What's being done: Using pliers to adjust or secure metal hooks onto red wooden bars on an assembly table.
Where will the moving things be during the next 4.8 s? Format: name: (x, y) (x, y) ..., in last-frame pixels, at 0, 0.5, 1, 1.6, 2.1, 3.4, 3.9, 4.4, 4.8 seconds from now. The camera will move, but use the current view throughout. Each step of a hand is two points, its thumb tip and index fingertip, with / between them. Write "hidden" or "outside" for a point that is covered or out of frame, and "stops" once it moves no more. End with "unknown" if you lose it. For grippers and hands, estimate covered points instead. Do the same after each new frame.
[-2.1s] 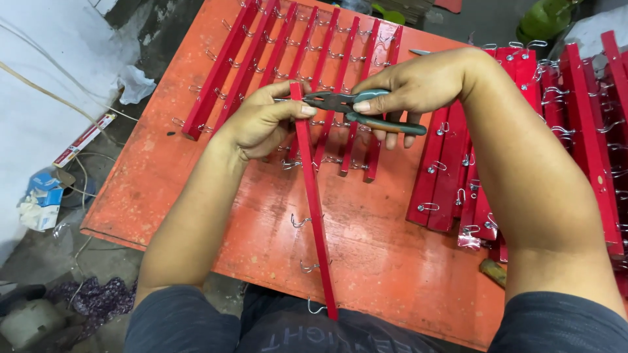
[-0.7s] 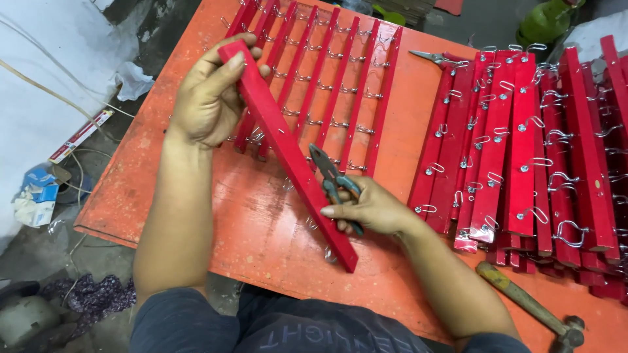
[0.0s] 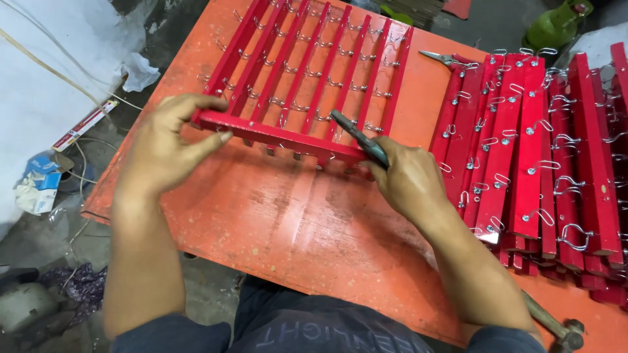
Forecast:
teal-handled pliers: (361, 139) (345, 122) (347, 110) (341, 117) (340, 118) (508, 141) outside outside outside
red wooden bar with hooks: (286, 139) (322, 137) (221, 42) (212, 34) (220, 40) (228, 62) stops
left hand: (229, 136)/(228, 104) (258, 159)/(253, 145) (203, 74)/(188, 74) (198, 69)/(186, 73) (205, 78)/(193, 79) (460, 114)/(456, 109) (616, 142)/(596, 144) (621, 154)/(607, 153) outside
right hand: (365, 166)/(371, 147) (362, 139)/(355, 121) (352, 126)/(357, 120) (345, 130)/(348, 128) (345, 132)/(349, 131) (515, 176)/(522, 166) outside outside outside

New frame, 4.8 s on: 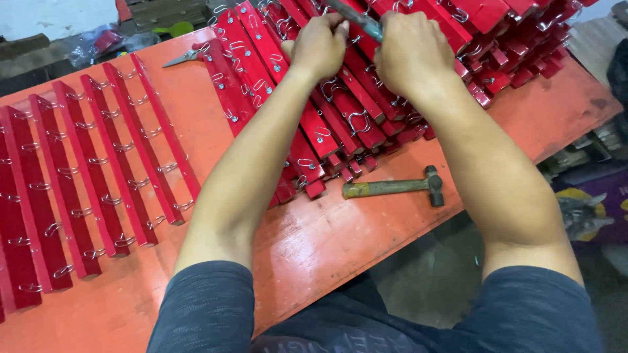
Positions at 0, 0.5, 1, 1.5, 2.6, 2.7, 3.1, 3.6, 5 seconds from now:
teal-handled pliers: (357, 18) (337, 59) (208, 122) (162, 174) (162, 199) (159, 202) (157, 211) (142, 222) (114, 202)
red wooden bar with hooks: hidden (295, 70) (166, 165) (179, 231) (168, 253) (176, 250) (175, 257) (162, 276) (145, 300)
left hand: (345, 23)/(353, 22) (280, 29)/(268, 24) (162, 181)/(153, 164) (171, 245)/(171, 227) (55, 191)/(53, 179) (17, 194)/(22, 169) outside/(57, 163) outside/(51, 174) (6, 214)/(30, 218)
right hand: (391, 51)/(394, 43) (321, 101)/(327, 83) (191, 144)/(193, 142) (151, 204)/(165, 200) (160, 229)/(170, 222) (158, 232)/(169, 224) (159, 241)/(178, 228) (145, 251)/(162, 241) (115, 201)/(143, 206)

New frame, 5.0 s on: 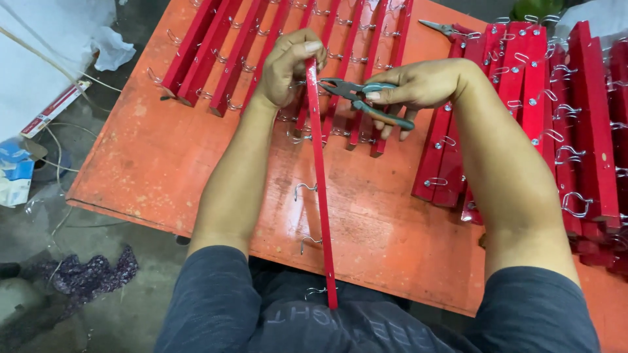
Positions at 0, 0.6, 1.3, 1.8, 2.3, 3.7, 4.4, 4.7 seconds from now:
teal-handled pliers: (361, 97) (337, 119) (328, 125) (332, 127) (341, 120) (337, 128) (335, 131) (342, 129)
red wooden bar with hooks: (321, 184) (317, 183) (323, 181) (326, 178) (331, 168) (328, 172) (325, 177) (321, 179)
left hand: (315, 46)/(315, 61) (313, 47)/(313, 62) (301, 37)/(315, 60) (307, 39)/(319, 59) (282, 33)/(280, 47) (291, 69)/(327, 70) (319, 89)/(331, 86) (318, 95)/(330, 85)
right hand: (369, 98)/(370, 117) (350, 102)/(346, 150) (333, 128)/(322, 143) (337, 134)/(319, 141) (330, 146)/(327, 134) (325, 150)/(324, 138) (322, 155)/(322, 142) (336, 144)/(335, 144)

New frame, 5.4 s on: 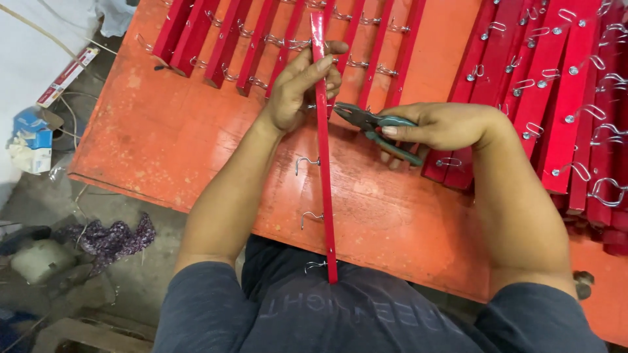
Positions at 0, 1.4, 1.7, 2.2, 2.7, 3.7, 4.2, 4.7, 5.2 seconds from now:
teal-handled pliers: (373, 126) (338, 142) (336, 144) (341, 139) (364, 109) (346, 121) (358, 129) (386, 151) (380, 161)
red wooden bar with hooks: (325, 157) (318, 152) (318, 152) (323, 142) (342, 114) (321, 129) (324, 145) (325, 143) (330, 143)
left hand: (327, 62)/(345, 51) (312, 52)/(322, 50) (292, 35)/(327, 50) (276, 42)/(291, 34) (312, 126)/(316, 114) (294, 71)/(330, 85) (330, 111)/(338, 96) (335, 106)/(343, 97) (346, 119)/(348, 101)
right hand: (385, 132)/(374, 142) (354, 125)/(335, 167) (342, 144)/(331, 167) (326, 172)/(326, 155) (341, 142)/(347, 126) (322, 159)/(325, 142) (350, 152)/(345, 149) (399, 158)/(378, 160) (395, 166)/(379, 174)

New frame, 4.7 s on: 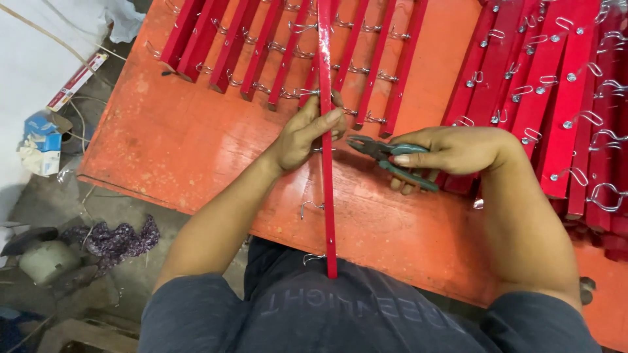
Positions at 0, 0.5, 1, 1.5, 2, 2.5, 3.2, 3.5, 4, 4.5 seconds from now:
teal-handled pliers: (387, 156) (381, 166) (379, 162) (342, 169) (361, 135) (385, 57) (431, 17) (419, 24) (371, 54) (359, 69)
red wooden bar with hooks: (327, 147) (331, 148) (329, 148) (314, 131) (320, 95) (359, 71) (432, 51) (370, 72) (345, 71) (336, 85)
left hand: (337, 112)/(345, 103) (347, 125)/(349, 107) (343, 127)/(343, 104) (318, 94)/(318, 81) (291, 18)/(307, 50) outside/(361, 5) (347, 88)/(336, 50) (372, 116)/(362, 90) (326, 46)/(330, 13) (315, 47)/(311, 52)
right hand: (399, 162)/(379, 164) (395, 170)/(380, 178) (384, 163)/(380, 179) (345, 157)/(342, 199) (366, 138)/(347, 146) (379, 80)/(367, 75) (438, 41)/(399, 68) (382, 57)/(394, 57) (341, 95)/(352, 88) (333, 109)/(340, 98)

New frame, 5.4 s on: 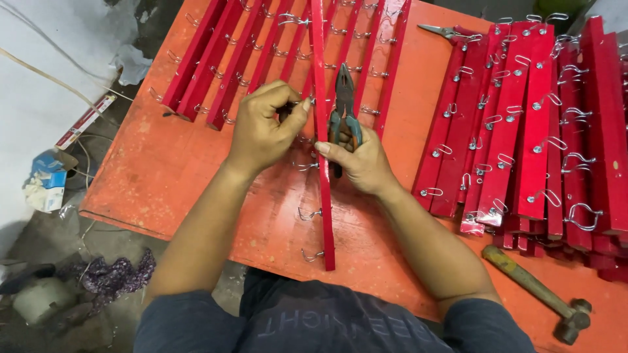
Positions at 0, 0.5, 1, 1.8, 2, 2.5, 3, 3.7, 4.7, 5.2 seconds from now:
teal-handled pliers: (343, 112) (339, 119) (336, 122) (323, 133) (350, 138) (355, 150) (358, 144) (323, 173) (326, 146) (321, 147)
red wooden bar with hooks: (321, 127) (318, 140) (316, 144) (306, 171) (303, 171) (306, 174) (309, 174) (302, 171) (310, 162) (304, 164)
left hand: (308, 103)/(299, 113) (294, 83)/(316, 75) (294, 86)/(316, 82) (319, 140)/(311, 105) (312, 142)/(307, 108) (314, 145)/(311, 111) (319, 146)/(317, 111) (310, 135)/(303, 107) (257, 30)/(266, 40) (268, 50)/(256, 62)
right hand: (320, 147)/(328, 138) (314, 155)/(322, 139) (312, 158)/(318, 141) (310, 171)/(318, 159) (355, 148)/(348, 156) (364, 142)/(350, 144) (367, 142)/(353, 143) (329, 159)/(317, 187) (309, 167)/(311, 158) (305, 173)/(310, 166)

